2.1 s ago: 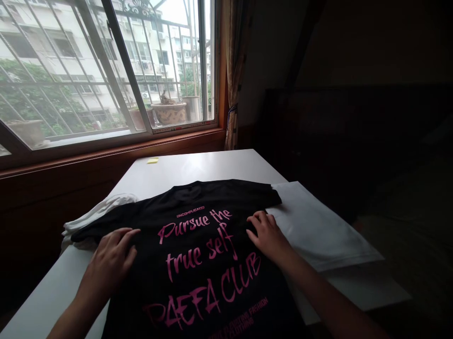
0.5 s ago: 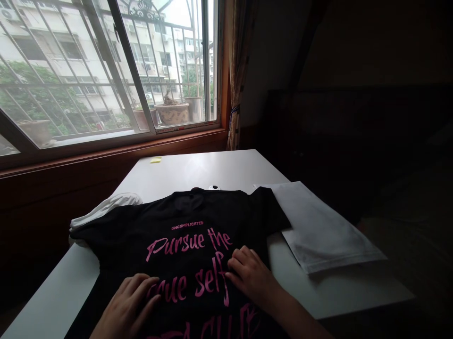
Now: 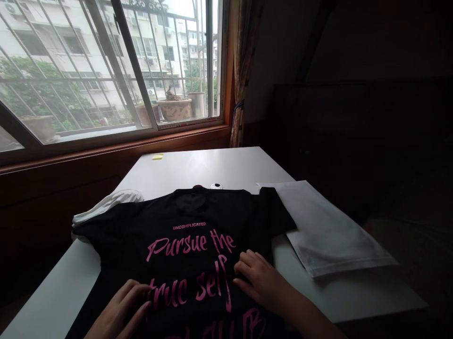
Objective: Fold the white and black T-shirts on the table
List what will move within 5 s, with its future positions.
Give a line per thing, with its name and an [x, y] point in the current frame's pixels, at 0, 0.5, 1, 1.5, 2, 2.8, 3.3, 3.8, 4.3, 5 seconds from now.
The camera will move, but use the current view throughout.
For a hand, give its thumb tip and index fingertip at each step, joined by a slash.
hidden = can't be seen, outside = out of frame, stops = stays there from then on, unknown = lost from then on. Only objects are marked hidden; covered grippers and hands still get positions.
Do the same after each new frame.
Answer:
black T-shirt with pink lettering: [190, 290] [190, 289] [189, 288] [189, 287] [188, 287] [189, 287] [189, 287] [189, 285] [187, 281] [184, 276]
left hand: [146, 300]/[156, 282] [178, 216]/[175, 204] [172, 204]/[169, 195] [171, 204]/[168, 194] [168, 203]/[166, 195] [254, 245]/[253, 223] [249, 245]/[250, 225] [194, 210]/[194, 200] [179, 191]/[180, 188] [173, 184]/[173, 184]
right hand: [237, 279]/[239, 277] [204, 224]/[205, 209] [217, 200]/[219, 190] [261, 189]/[265, 182] [270, 205]/[280, 188] [283, 206]/[281, 198] [285, 206]/[282, 198] [280, 200]/[279, 192] [280, 202]/[278, 195] [277, 194]/[272, 190]

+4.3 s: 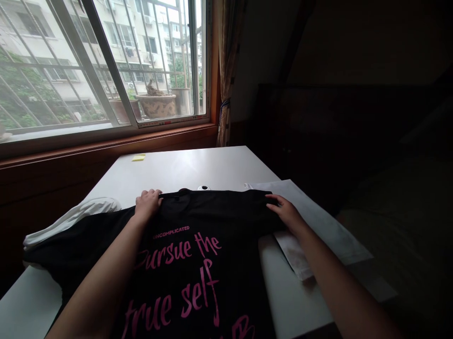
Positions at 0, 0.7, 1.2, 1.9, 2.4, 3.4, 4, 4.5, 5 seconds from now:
black T-shirt with pink lettering: [171, 301] [168, 296] [170, 293] [170, 296] [174, 296] [177, 292] [176, 294] stops
left hand: [162, 197]/[163, 193] [155, 189]/[155, 190] [164, 192]/[164, 184] [152, 213]/[150, 202] [144, 213]/[147, 203] [97, 208]/[99, 207] [165, 212]/[161, 201] [162, 209]/[156, 199] [161, 209]/[156, 199]
right hand: [268, 204]/[265, 196] [264, 196]/[260, 192] [268, 199]/[265, 194] [185, 216]/[186, 204] unknown

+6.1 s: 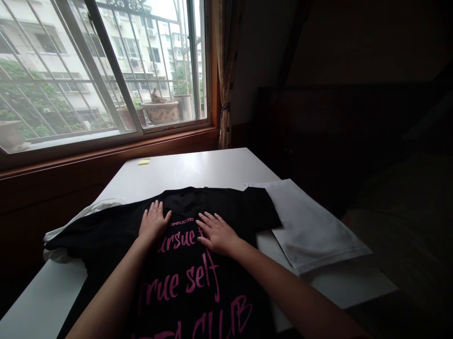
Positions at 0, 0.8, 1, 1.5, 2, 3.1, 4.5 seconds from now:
left hand: [170, 211]/[162, 203] [158, 209]/[154, 202] [158, 209]/[154, 202] [206, 213]/[210, 203] [232, 203]/[233, 193] [210, 206]/[207, 192] [205, 229]/[207, 214]
right hand: [198, 240]/[196, 221] [221, 208]/[220, 200] [244, 198]/[243, 190] [262, 195]/[261, 186] [264, 190]/[259, 181] [222, 220]/[213, 214] [218, 216]/[218, 203]

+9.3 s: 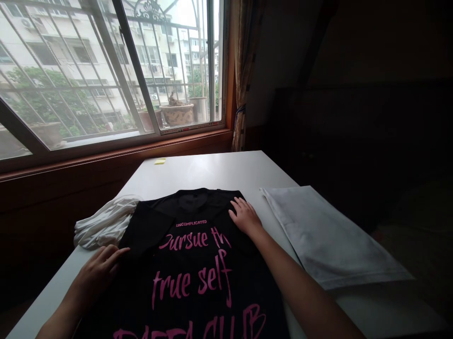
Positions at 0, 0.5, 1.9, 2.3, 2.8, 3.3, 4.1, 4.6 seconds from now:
black T-shirt with pink lettering: [193, 285] [193, 286] [191, 285] [192, 279] [198, 265] [200, 249] [200, 240] [201, 242]
left hand: [120, 262]/[130, 250] [114, 271]/[123, 262] [160, 210]/[159, 203] [162, 206]/[160, 199] [166, 198]/[164, 192] [170, 188]/[169, 184] [174, 188]/[175, 182] [177, 225]/[181, 213]
right hand: [231, 210]/[231, 201] [231, 210]/[231, 201] [235, 205]/[237, 198] [235, 201]/[237, 193] [234, 192]/[236, 185] [233, 184]/[235, 179] [228, 180]/[230, 175] [217, 223]/[217, 210]

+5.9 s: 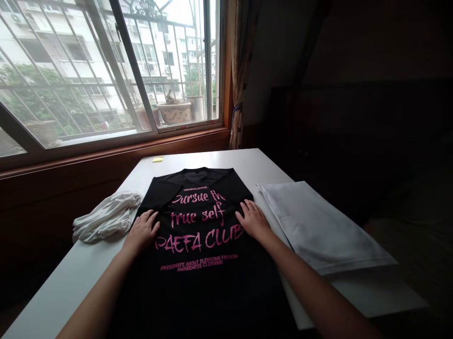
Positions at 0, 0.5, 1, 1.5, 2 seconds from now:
black T-shirt with pink lettering: [198, 237] [198, 230] [200, 217] stops
left hand: [158, 222]/[158, 213] [160, 212]/[157, 205] [166, 197]/[163, 192] [167, 214]/[168, 205] [157, 302]/[173, 284]
right hand: [238, 213]/[242, 203] [235, 200]/[241, 194] [233, 190]/[239, 185] [237, 192]/[239, 186] [234, 239]/[232, 225]

